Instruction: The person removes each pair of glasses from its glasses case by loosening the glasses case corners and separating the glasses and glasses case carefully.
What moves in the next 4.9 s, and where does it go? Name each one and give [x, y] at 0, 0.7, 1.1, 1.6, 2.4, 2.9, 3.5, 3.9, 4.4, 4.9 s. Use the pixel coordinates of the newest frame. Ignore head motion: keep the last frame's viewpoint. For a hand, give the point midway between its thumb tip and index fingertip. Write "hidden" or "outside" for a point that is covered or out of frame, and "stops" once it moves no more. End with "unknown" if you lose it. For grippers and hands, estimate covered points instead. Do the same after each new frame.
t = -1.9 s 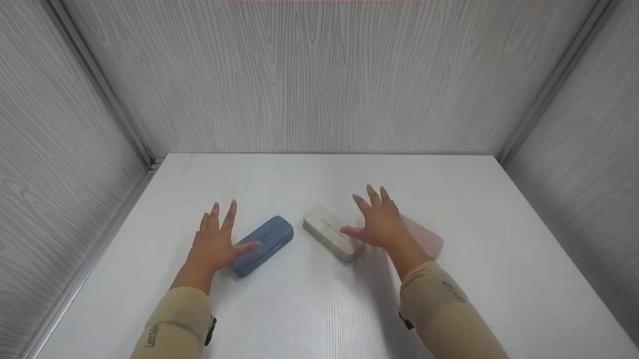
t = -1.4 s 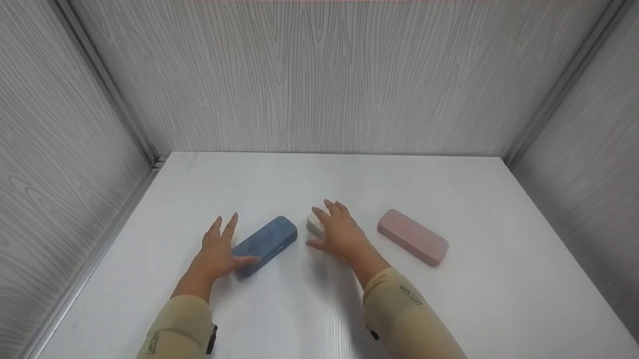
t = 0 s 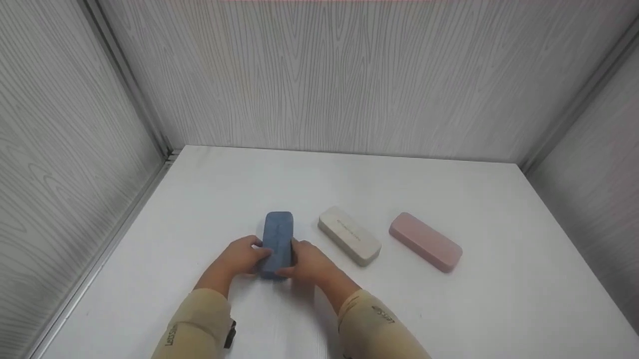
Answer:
blue glasses case: [278, 244] [278, 240] [283, 240] [284, 240] [279, 242] [277, 257] stops
left hand: [263, 244] [255, 236] [259, 226] [256, 232] [248, 238] [243, 255] [246, 263] stops
right hand: [280, 249] [288, 247] [301, 239] [310, 237] [307, 234] [303, 248] [305, 253] [303, 253] [304, 250] [303, 244]

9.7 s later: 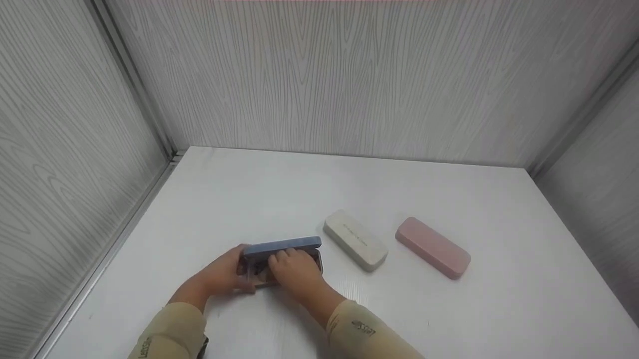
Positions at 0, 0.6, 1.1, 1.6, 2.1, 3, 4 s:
black-framed clear eyeglasses: [268, 269] [275, 267] [287, 279] [289, 296] [289, 294] [301, 292] [301, 292]
right hand: [277, 260] [281, 260] [299, 265] [294, 280] [293, 277] [303, 260] [309, 224]

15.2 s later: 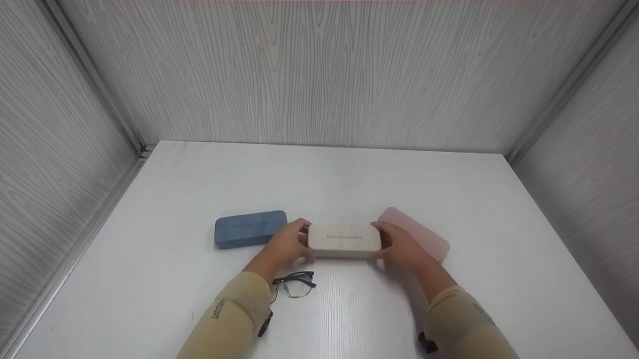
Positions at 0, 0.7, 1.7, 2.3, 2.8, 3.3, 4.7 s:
cream glasses case: [344, 240] [333, 248] stops
left hand: [311, 237] [298, 245] stops
right hand: [366, 235] [355, 241] [352, 243] [351, 242] [352, 242] [352, 238] [360, 224]

